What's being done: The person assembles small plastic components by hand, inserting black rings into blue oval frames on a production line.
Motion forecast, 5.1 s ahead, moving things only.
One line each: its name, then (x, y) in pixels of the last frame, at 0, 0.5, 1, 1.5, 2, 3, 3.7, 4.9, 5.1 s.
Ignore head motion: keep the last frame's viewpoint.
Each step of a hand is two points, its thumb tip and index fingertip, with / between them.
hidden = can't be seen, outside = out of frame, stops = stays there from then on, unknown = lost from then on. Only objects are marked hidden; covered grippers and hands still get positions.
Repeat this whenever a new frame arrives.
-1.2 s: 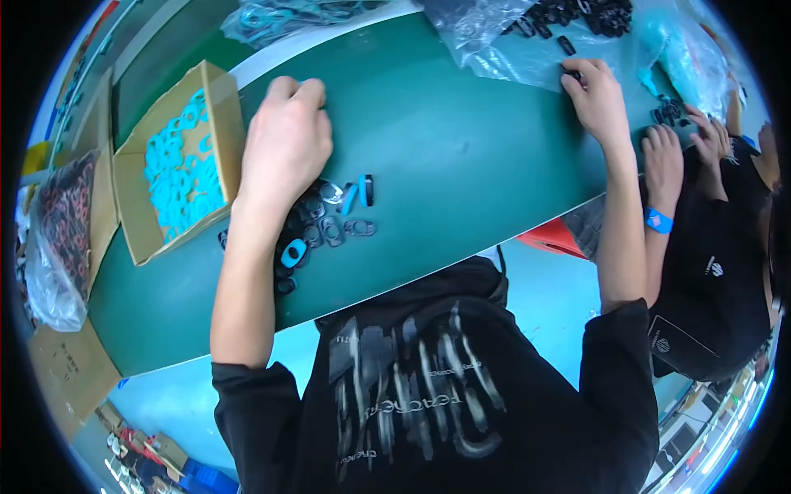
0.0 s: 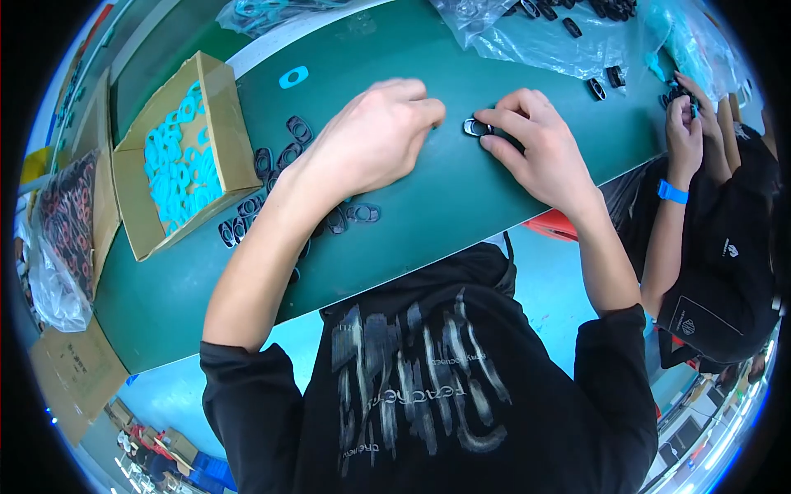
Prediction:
black oval plastic shell: (477, 127) (415, 126) (418, 123) (416, 130) (419, 127) hidden hidden hidden hidden
black oval plastic shell: (597, 89) (597, 89) (597, 89) (597, 89) (599, 84) (489, 125) (437, 139) hidden hidden
blue oval frame: (293, 77) (293, 77) (293, 77) (293, 77) (293, 77) (406, 114) (429, 137) hidden hidden
handful of assembled black and blue parts: hidden hidden hidden hidden hidden hidden hidden (354, 172) (371, 139)
cluster of black and blue oval parts: (331, 209) (331, 209) (331, 209) (331, 209) (331, 209) (331, 209) (331, 209) (331, 209) (313, 205)
left hand: (421, 129)/(422, 122) (346, 129)/(346, 115) (336, 132)/(334, 122) (385, 142)/(388, 109) (406, 139)/(402, 129) (393, 122)/(388, 114) (381, 167)/(385, 144) (321, 217)/(277, 192) (337, 220)/(299, 193)
right hand: (488, 142)/(482, 115) (432, 139)/(422, 116) (432, 134)/(427, 112) (433, 144)/(420, 115) (581, 82)/(588, 64) (495, 139)/(494, 116) (451, 149)/(452, 127) (353, 211)/(326, 169) (369, 163)/(358, 133)

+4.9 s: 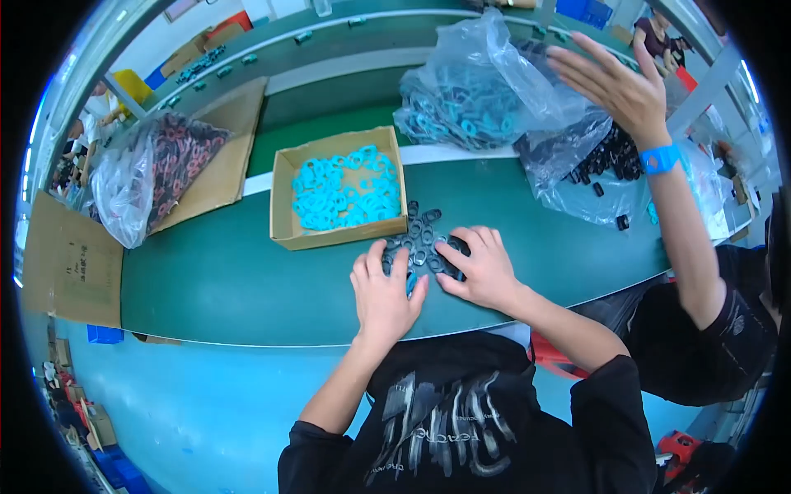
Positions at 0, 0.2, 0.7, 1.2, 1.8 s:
handful of assembled black and blue parts: (454, 254) (469, 238) (594, 102) hidden hidden
cardboard box of blue frames: (339, 189) (339, 189) (339, 189) (339, 189) (312, 190)
cluster of black and blue oval parts: (408, 274) (412, 270) (451, 257) (449, 261) (449, 253)
left hand: (419, 278)/(400, 247) (431, 284)/(415, 254) (455, 289)/(461, 266) (456, 294)/(460, 252) (337, 240)/(332, 222)
right hand: (441, 282)/(438, 246) (462, 254)/(463, 231) (567, 101)/(571, 93) (533, 212)/(543, 182) (448, 279)/(438, 227)

